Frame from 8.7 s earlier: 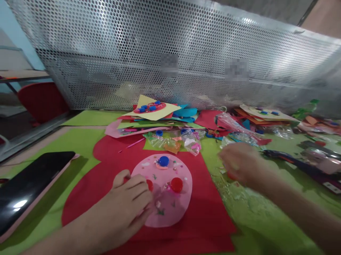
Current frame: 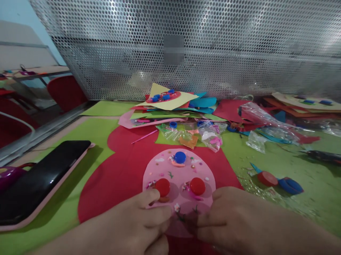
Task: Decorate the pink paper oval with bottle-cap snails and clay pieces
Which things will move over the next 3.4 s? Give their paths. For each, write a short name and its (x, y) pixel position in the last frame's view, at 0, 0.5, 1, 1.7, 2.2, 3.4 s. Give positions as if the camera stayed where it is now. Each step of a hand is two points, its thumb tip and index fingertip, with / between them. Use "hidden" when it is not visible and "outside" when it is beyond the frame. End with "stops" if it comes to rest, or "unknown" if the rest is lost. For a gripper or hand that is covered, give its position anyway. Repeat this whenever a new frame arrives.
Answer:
small clear bag of pink clay pieces: (212, 140) (212, 140) (212, 140) (215, 142) (213, 140) (220, 146)

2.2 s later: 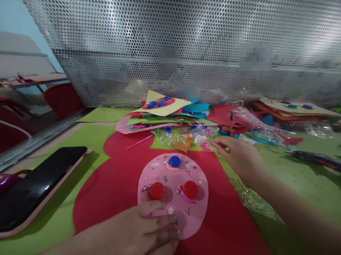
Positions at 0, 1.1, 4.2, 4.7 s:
small clear bag of pink clay pieces: (205, 144) (212, 149) (203, 145) (205, 149)
left hand: outside/(178, 245) (153, 254)/(171, 240) unknown

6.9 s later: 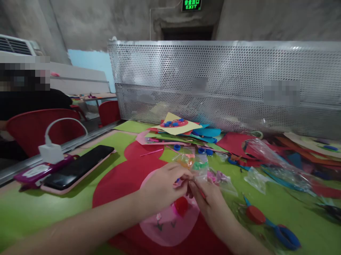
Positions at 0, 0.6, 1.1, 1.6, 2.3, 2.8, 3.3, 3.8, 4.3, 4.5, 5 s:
small clear bag of green clay pieces: (198, 168) (205, 177) (202, 172) (197, 168) (195, 167) (197, 171) (199, 169) (198, 170) (201, 177) (200, 179) (202, 182)
left hand: (185, 181)/(191, 180) (182, 180)/(189, 176) (193, 191)/(191, 196) (193, 193)/(192, 196) (184, 184)/(186, 182) (184, 174)/(195, 172) (182, 171)/(190, 169) (179, 174)/(178, 185) (175, 176)/(186, 187) (174, 175)/(182, 187) (175, 180)/(169, 188)
right hand: (191, 182)/(190, 198) (190, 189)/(198, 209) (193, 185)/(188, 189) (198, 181)/(190, 174) (198, 183)/(197, 162) (201, 173)/(201, 155) (198, 172)/(200, 165) (198, 170)/(197, 166) (201, 168)/(200, 169) (201, 168)/(200, 168) (206, 165)/(200, 170)

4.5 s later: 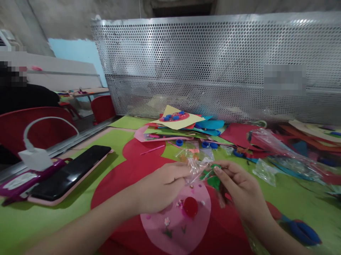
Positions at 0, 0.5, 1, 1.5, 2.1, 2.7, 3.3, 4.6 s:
small clear bag of green clay pieces: (206, 174) (210, 178) (211, 195) (209, 195) (216, 207) (214, 199) (210, 188) (211, 203)
left hand: (182, 176)/(192, 190) (184, 183)/(178, 193) (187, 192)/(188, 207) (189, 193)/(187, 207) (194, 214)/(189, 227) (191, 207)/(187, 217) (190, 200)/(190, 210) (192, 210)/(190, 217)
right hand: (212, 167)/(209, 165) (217, 163)/(210, 168) (206, 177)/(199, 185) (206, 177)/(207, 195) (203, 183)/(200, 194) (216, 164)/(197, 172) (212, 166)/(212, 187) (205, 186)/(207, 204)

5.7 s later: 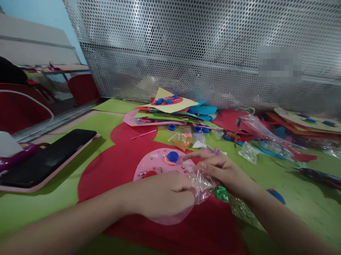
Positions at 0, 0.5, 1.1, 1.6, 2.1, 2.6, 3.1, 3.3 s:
small clear bag of green clay pieces: (208, 187) (210, 181) (212, 185) (207, 189) (197, 156) (196, 158) (202, 159) (193, 167)
left hand: (188, 195)/(182, 202) (191, 192)/(186, 197) (189, 193)/(185, 199) (192, 197)/(197, 209) (187, 169)/(198, 153) (184, 173)/(194, 185) (184, 176)/(201, 167) (185, 178)/(191, 186)
right hand: (197, 163)/(210, 185) (198, 160)/(199, 174) (199, 161)/(206, 179) (192, 170)/(195, 183) (205, 149)/(208, 165) (206, 146)/(211, 164) (203, 157)/(201, 141) (202, 161)/(190, 156)

